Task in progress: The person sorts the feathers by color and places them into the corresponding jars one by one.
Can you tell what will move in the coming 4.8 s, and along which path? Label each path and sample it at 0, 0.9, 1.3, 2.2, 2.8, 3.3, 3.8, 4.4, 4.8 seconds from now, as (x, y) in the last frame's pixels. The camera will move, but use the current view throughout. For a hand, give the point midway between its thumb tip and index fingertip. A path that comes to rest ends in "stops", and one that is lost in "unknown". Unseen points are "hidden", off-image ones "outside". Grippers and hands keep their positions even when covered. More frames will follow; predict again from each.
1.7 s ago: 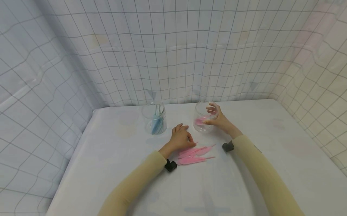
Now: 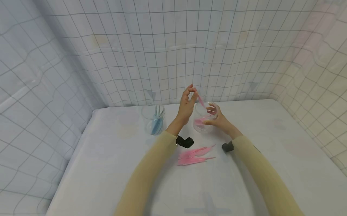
pink feather: (192, 152) (192, 152) (192, 152) (192, 149) (188, 149) (190, 136) (193, 114) (202, 114) hidden
left hand: (192, 94) (192, 135) (192, 146) (188, 148) (186, 147) (186, 136) (191, 105) (199, 101) (193, 114)

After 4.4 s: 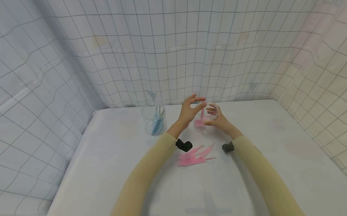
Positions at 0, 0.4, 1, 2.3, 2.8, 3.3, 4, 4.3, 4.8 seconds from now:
pink feather: (192, 152) (192, 152) (192, 152) (190, 149) (196, 126) (197, 109) hidden hidden hidden
left hand: (199, 102) (194, 115) (192, 145) (189, 143) (191, 126) (193, 98) (199, 105) (195, 114) (193, 136)

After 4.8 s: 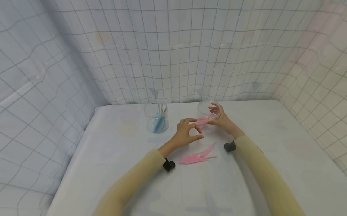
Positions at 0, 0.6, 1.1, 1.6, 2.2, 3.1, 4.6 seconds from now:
pink feather: (208, 150) (208, 150) (209, 148) (207, 146) (201, 107) hidden hidden
left hand: (196, 135) (205, 149) (202, 148) (199, 145) (196, 104) (195, 104) (189, 148)

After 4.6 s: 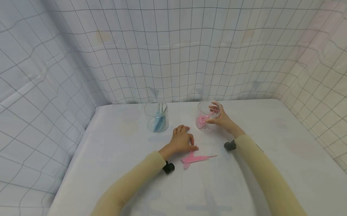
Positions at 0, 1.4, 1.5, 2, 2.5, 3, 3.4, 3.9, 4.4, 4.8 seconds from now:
pink feather: (189, 158) (190, 152) (190, 152) (195, 132) (201, 106) (206, 111) hidden hidden hidden hidden
left hand: (189, 147) (186, 148) (185, 148) (188, 130) (196, 96) (204, 101) (198, 114) (199, 149) (200, 158) (198, 155)

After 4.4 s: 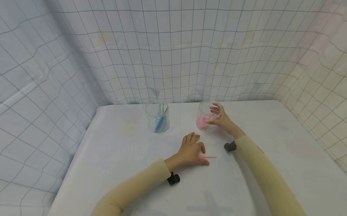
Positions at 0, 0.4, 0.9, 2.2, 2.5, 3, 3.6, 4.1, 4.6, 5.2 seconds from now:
pink feather: (202, 157) (202, 155) (203, 155) (207, 105) (206, 100) hidden hidden hidden hidden hidden
pink feather: hidden hidden hidden (190, 160) (190, 160) (190, 160) (190, 160) (190, 160) (193, 157) (198, 154)
left hand: (200, 158) (199, 155) (196, 155) (201, 98) (199, 91) (199, 103) (195, 133) (195, 153) (193, 155) (191, 153)

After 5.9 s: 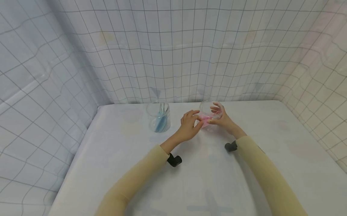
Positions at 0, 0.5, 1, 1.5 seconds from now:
pink feather: (200, 121) (203, 106) (206, 120) (206, 120)
left hand: (197, 123) (197, 95) (202, 94) (192, 104)

